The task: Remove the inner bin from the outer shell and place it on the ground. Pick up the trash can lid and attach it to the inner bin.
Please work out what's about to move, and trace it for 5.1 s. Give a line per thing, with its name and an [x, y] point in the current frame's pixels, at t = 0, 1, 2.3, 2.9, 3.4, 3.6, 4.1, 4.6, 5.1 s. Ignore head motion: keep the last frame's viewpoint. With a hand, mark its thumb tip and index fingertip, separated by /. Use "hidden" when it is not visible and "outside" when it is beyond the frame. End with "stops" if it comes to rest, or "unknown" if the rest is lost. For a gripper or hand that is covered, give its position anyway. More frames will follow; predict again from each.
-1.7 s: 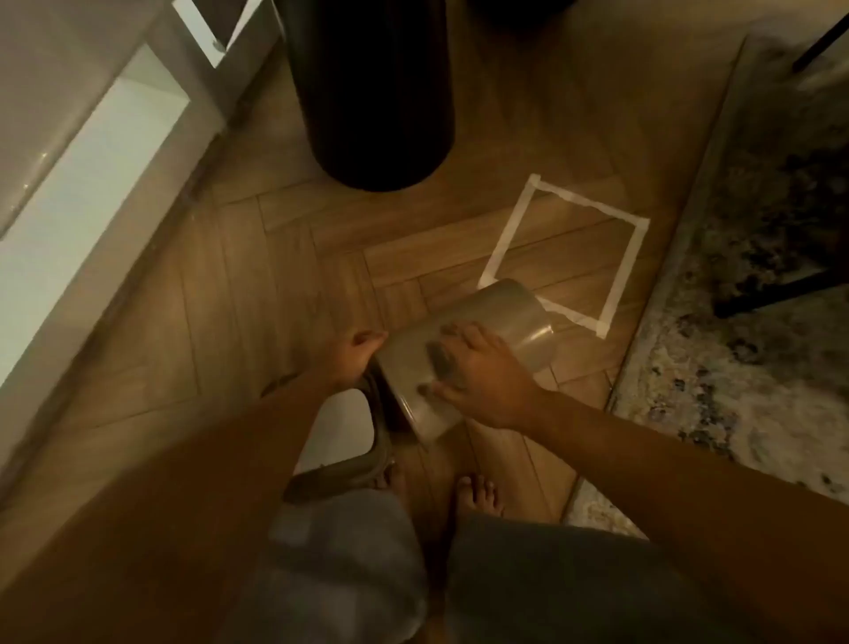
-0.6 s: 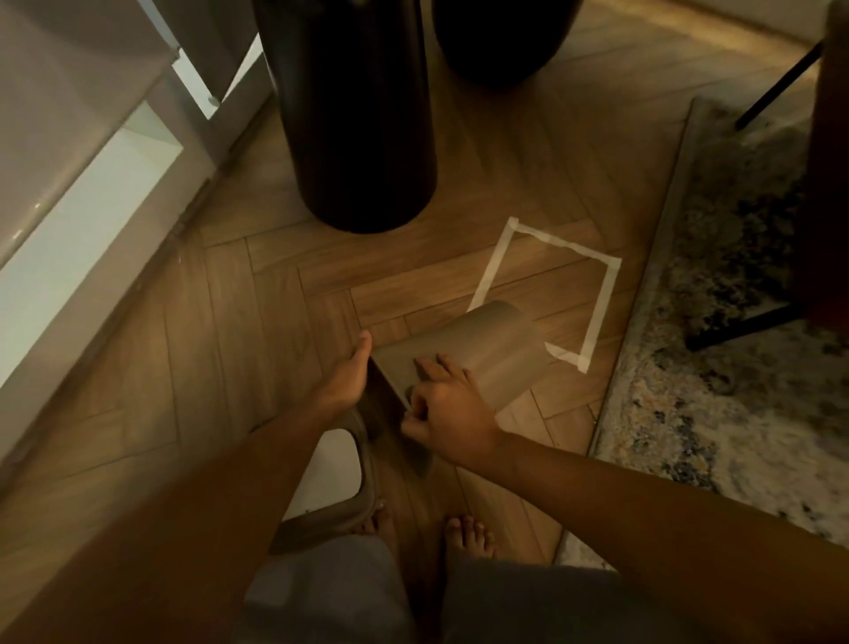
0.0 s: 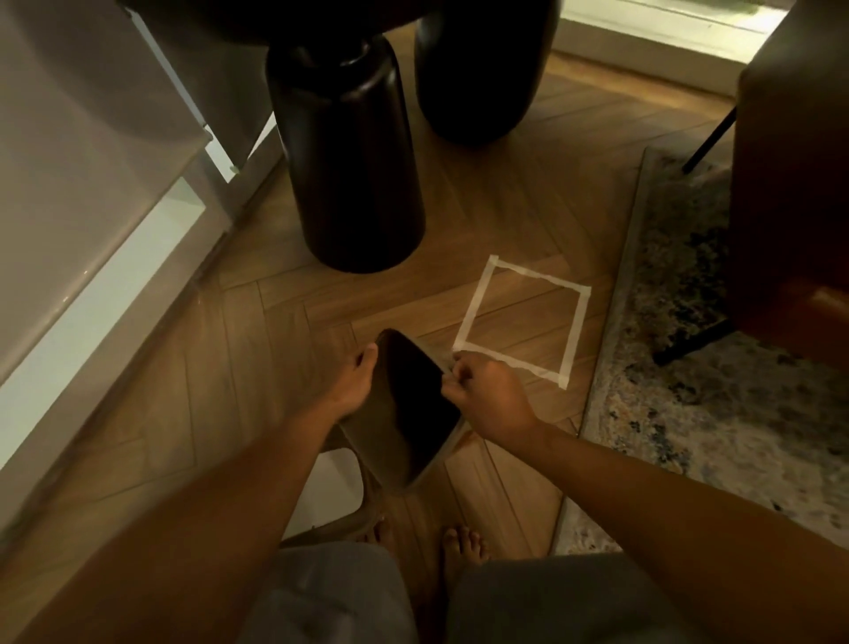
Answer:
beige plastic bin body: [409, 405] [508, 385] [524, 409] [525, 415] [509, 420] stops
left hand: [372, 340]/[370, 350] [448, 381]/[449, 340] [481, 457]/[472, 371] [485, 454]/[475, 377] [359, 376]/[325, 357] [344, 380]/[314, 365] [250, 435]/[239, 436] [269, 477]/[267, 466] [276, 459]/[281, 455]
right hand: [445, 378]/[457, 391] [565, 418]/[570, 402] [542, 483]/[575, 414] [536, 482]/[579, 413] [422, 429]/[454, 361] [406, 421]/[436, 353] [320, 436]/[338, 381] [338, 478]/[342, 439] [346, 482]/[356, 460]

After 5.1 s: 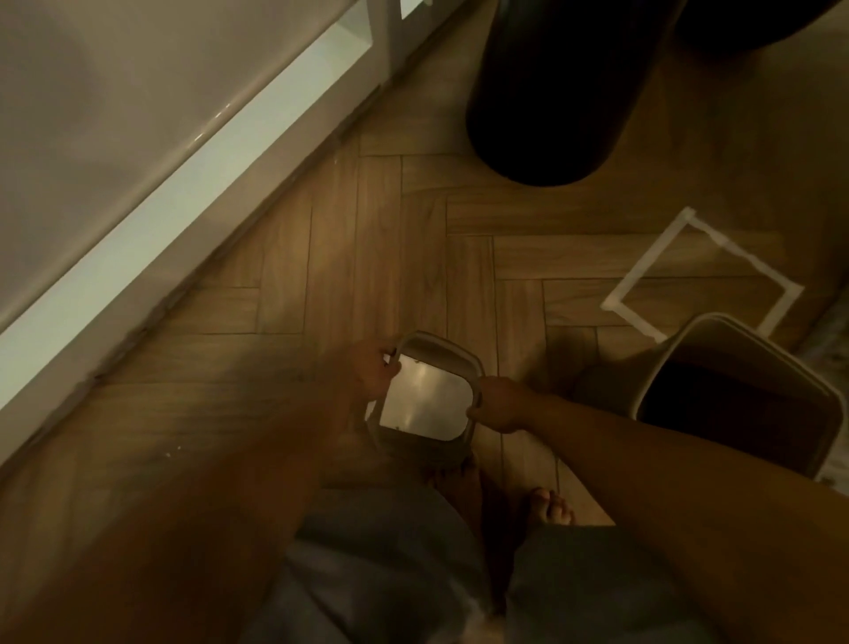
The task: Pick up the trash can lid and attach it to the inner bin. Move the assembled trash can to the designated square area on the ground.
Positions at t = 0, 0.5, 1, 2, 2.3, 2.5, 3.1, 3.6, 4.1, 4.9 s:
beige lid with white swing flap: [427, 397] [500, 298] [564, 303] [803, 418] outside outside outside [838, 384] [837, 423] [818, 437]
left hand: [401, 362]/[403, 359] [457, 278]/[445, 278] [540, 228]/[521, 234] [768, 281]/[669, 279] [835, 291]/[742, 279] outside/[808, 308] [806, 307]/[739, 287] [743, 338]/[696, 313] [755, 371]/[714, 329] [723, 382]/[698, 344]
right hand: [461, 411]/[469, 389] [462, 354]/[473, 326] [608, 310]/[587, 307] outside outside outside outside outside outside outside

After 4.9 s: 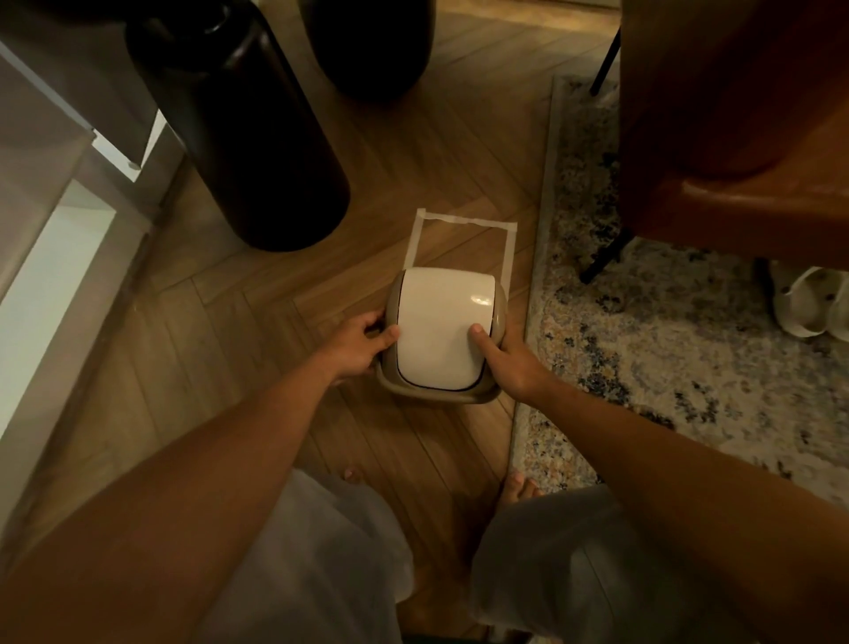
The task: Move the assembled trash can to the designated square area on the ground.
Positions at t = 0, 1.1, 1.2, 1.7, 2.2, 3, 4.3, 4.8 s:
beige plastic bin body: [439, 396] [443, 399] [443, 399] [444, 398] [444, 383] [459, 329] [460, 204] [459, 201]
beige lid with white swing flap: [443, 331] [445, 331] [446, 333] [447, 335] [449, 317] [462, 269] [464, 139] [468, 128]
left hand: [398, 327]/[390, 309] [412, 333]/[388, 321] [416, 331]/[390, 319] [423, 340]/[393, 318] [409, 322]/[390, 311] [422, 271]/[405, 260] [442, 146]/[423, 135] [458, 174]/[428, 126]
right hand: [474, 325]/[476, 307] [454, 353]/[494, 306] [455, 354]/[499, 308] [481, 339]/[502, 315] [488, 328]/[510, 307] [501, 279]/[517, 260] [476, 174]/[510, 130] [478, 166]/[506, 129]

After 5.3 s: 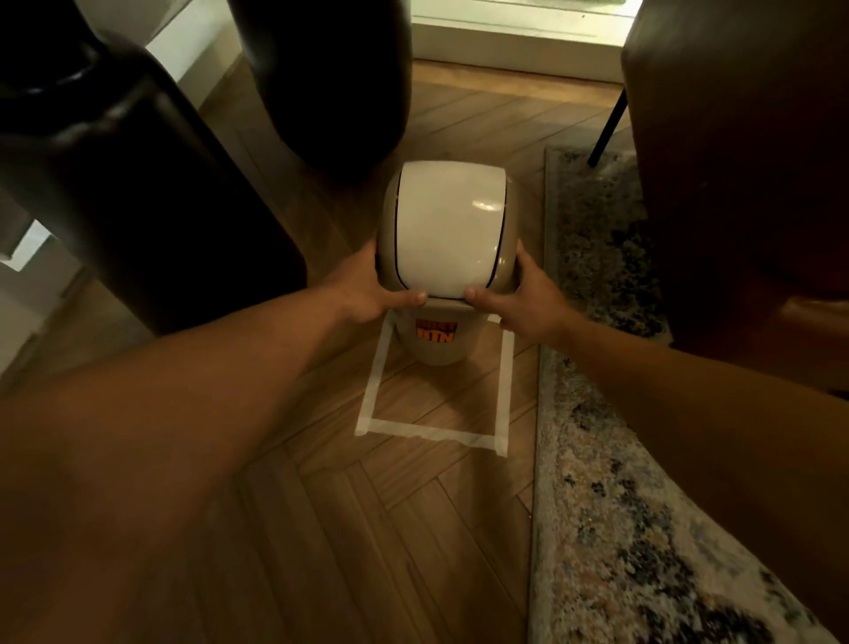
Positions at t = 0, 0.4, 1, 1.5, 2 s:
beige plastic bin body: [439, 329] [440, 366] [439, 388] stops
beige lid with white swing flap: [448, 232] [451, 269] [454, 290] [451, 293] [457, 288]
left hand: [427, 301]/[397, 232] [419, 343]/[394, 272] [406, 370]/[385, 290] [413, 369]/[384, 262] [403, 361]/[383, 284]
right hand: [461, 296]/[494, 236] [473, 345]/[510, 268] [481, 375]/[519, 283] [480, 382]/[539, 284] [491, 380]/[527, 277]

